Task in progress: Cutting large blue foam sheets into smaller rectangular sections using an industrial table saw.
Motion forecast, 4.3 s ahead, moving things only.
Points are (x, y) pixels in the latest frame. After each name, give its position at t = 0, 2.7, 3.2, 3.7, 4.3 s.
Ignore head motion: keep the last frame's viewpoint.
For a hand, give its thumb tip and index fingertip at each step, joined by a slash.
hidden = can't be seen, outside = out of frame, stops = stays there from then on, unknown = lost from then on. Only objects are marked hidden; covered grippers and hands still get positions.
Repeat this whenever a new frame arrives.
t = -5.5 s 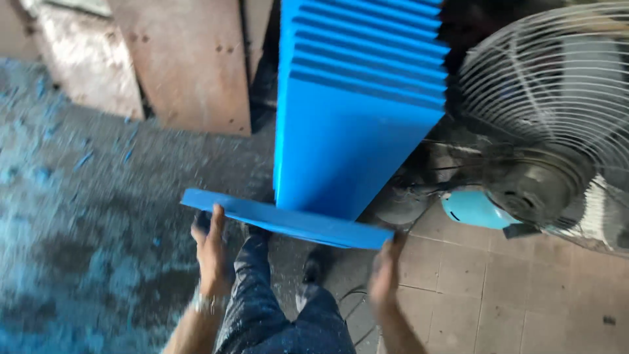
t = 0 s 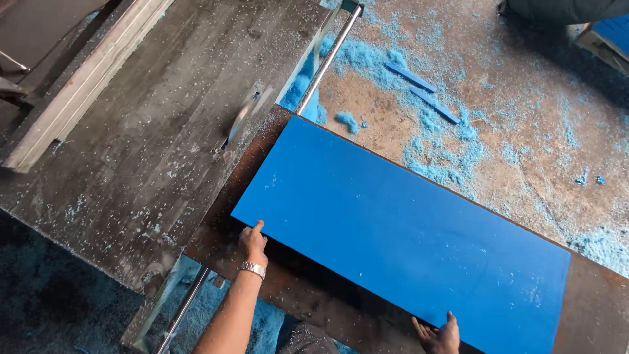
large blue foam sheet: (403, 236) (424, 193) (424, 193) (424, 193) (417, 175)
rusty sliding saw table: (383, 275) (506, 245) (486, 210) stops
left hand: (259, 221)/(260, 234) (590, 200)/(593, 208) (553, 138)/(547, 142) (500, 151)/(484, 150) (480, 156)/(461, 157)

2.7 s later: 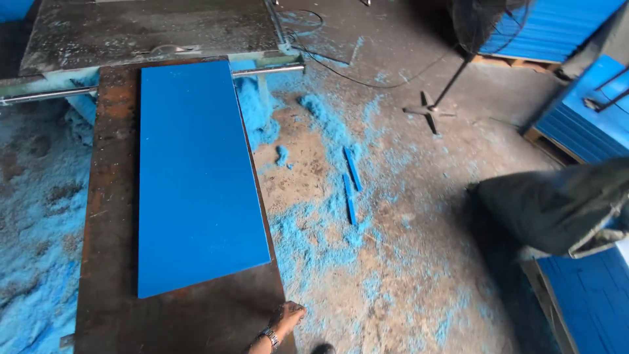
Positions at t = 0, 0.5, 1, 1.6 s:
large blue foam sheet: (197, 172) (197, 172) (197, 172) (208, 156)
rusty sliding saw table: (182, 231) (184, 178) stops
left hand: (308, 306)/(302, 313) (313, 215)/(314, 222) (252, 171)/(263, 180) (246, 172)/(246, 171)

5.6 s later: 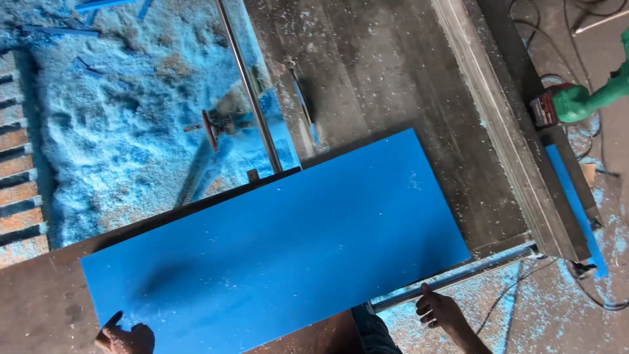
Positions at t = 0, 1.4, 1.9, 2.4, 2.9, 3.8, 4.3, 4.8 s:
large blue foam sheet: (280, 251) (313, 209) (313, 203) (315, 211) (337, 211) (335, 208) stops
rusty sliding saw table: (128, 305) (128, 305) (128, 305) (128, 305) (128, 305) (128, 305) (148, 307) (152, 299)
right hand: (427, 285)/(420, 311) (465, 231)/(451, 249) (464, 230)/(452, 246) (448, 240)/(469, 237) (431, 251)/(439, 210) (430, 248)/(440, 209) stops

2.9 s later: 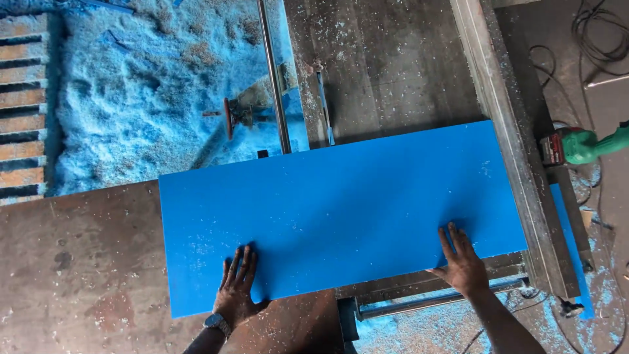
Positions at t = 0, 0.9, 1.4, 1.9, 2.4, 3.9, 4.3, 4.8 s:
large blue foam sheet: (342, 216) (341, 214) (338, 213) (336, 213) (325, 206) (319, 141) (309, 138) (311, 136)
rusty sliding saw table: (123, 275) (123, 275) (146, 287) (152, 279) (171, 247) (163, 168) (193, 158) (189, 156)
left hand: (271, 295)/(255, 253) (270, 297)/(256, 253) (271, 296)/(255, 253) (270, 295)/(255, 252) (268, 281)/(253, 239) (253, 218)/(243, 172) (251, 214)/(243, 166) (252, 209)/(244, 165)
right hand: (426, 271)/(440, 231) (426, 267)/(442, 230) (426, 265)/(442, 228) (426, 263)/(442, 226) (423, 253)/(438, 215) (406, 186)/(412, 149) (405, 182)/(412, 143) (406, 182)/(411, 144)

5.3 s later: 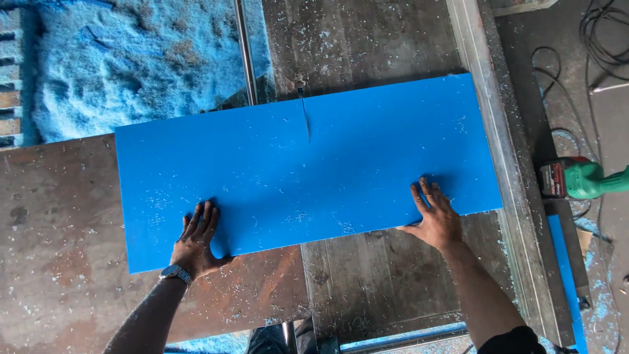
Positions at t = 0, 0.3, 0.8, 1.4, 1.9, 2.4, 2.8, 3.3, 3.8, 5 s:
large blue foam sheet: (307, 172) (309, 170) (307, 170) (289, 173) (291, 173) (309, 169) (307, 171) (289, 178) (309, 169) (196, 167)
rusty sliding saw table: (113, 244) (111, 244) (114, 242) (172, 217) (161, 215) (126, 243) (130, 245) (174, 227) (127, 251) (132, 232)
left hand: (230, 256)/(217, 210) (232, 258)/(217, 209) (232, 257)/(218, 209) (231, 261)/(223, 211) (228, 258)/(211, 209) (229, 256)/(216, 208) (229, 256)/(212, 208) (231, 257)/(216, 205) (228, 256)/(216, 206) (213, 228)/(192, 178)
right hand: (403, 225)/(412, 187) (403, 225)/(412, 186) (403, 224)/(412, 186) (402, 224)/(412, 184) (396, 225)/(412, 185) (402, 224)/(413, 185) (401, 223)/(412, 185) (400, 223)/(410, 185) (401, 225)/(412, 186) (414, 141)/(423, 119)

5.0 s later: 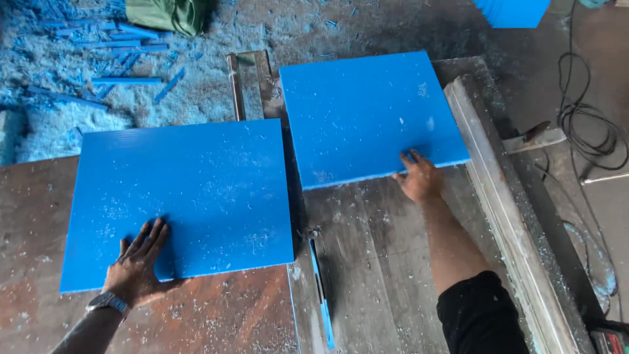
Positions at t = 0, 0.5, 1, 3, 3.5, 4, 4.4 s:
large blue foam sheet: (180, 202) (178, 198) (169, 196) (159, 324) outside outside outside
cut blue foam rectangle: (371, 116) (357, 95) stops
rusty sliding saw table: (98, 261) (58, 272) outside (152, 181) stops
left hand: (190, 270)/(175, 212) (185, 280)/(168, 225) (175, 278)/(161, 224) (22, 311)/(28, 321) outside outside outside

